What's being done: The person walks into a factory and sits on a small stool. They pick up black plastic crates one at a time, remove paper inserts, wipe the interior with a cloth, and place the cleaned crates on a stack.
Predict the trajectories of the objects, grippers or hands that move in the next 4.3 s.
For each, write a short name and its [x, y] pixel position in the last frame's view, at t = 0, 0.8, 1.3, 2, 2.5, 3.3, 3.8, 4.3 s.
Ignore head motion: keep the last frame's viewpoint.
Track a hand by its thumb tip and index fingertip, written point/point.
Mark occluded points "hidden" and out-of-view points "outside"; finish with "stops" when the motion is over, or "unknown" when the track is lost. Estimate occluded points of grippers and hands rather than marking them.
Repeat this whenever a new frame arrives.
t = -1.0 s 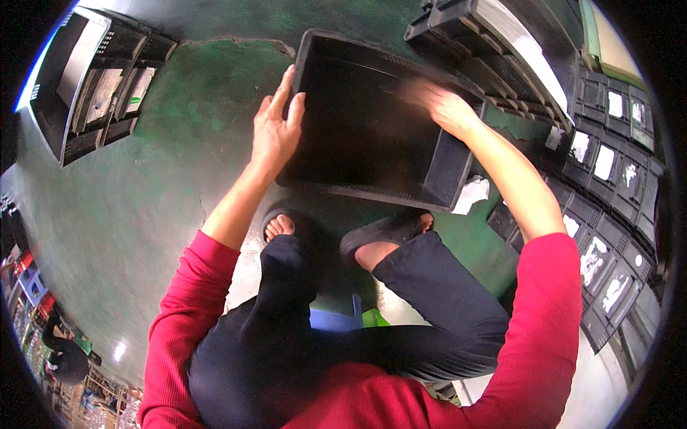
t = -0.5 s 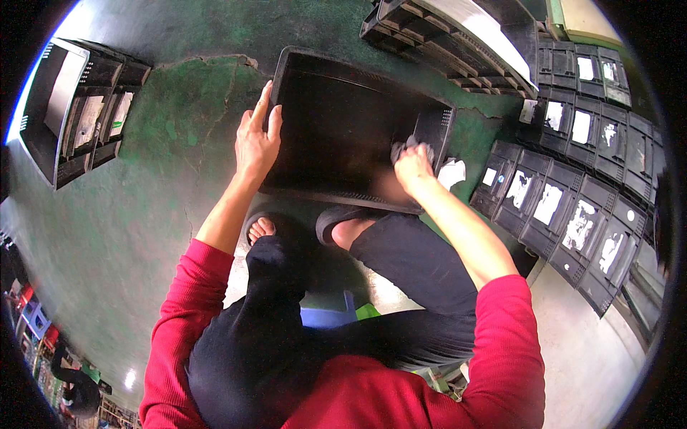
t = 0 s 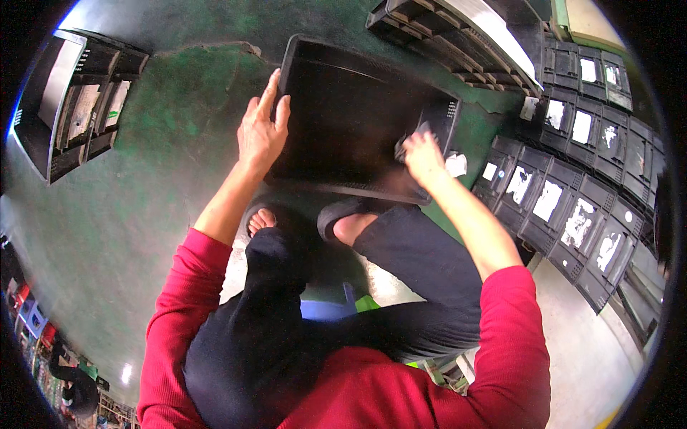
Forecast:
black plastic crate: [362, 120] [358, 116] [382, 125] [404, 124] [404, 124] [404, 124] [366, 133] hidden
grey wiping cloth: [414, 140] [419, 62] [409, 181] [278, 167] [218, 154] [216, 160] [183, 212] [178, 303]
white paper insert: [496, 34] [496, 34] [496, 34] [526, 23] [395, 193] [347, 122] [353, 118] [94, 57]
left hand: [286, 99]/[276, 72] [285, 102]/[275, 73] [280, 101]/[270, 72] [274, 107]/[299, 119] [196, 100]/[225, 101] [194, 108]/[222, 109] [151, 177]/[176, 172] [146, 285]/[160, 276]
right hand: [413, 159]/[413, 155] [424, 81]/[424, 77] [414, 193]/[410, 181] [573, 107]/[570, 94] [488, 148]/[481, 147] [320, 144]/[335, 99] [427, 142]/[444, 142] [155, 71]/[190, 58]

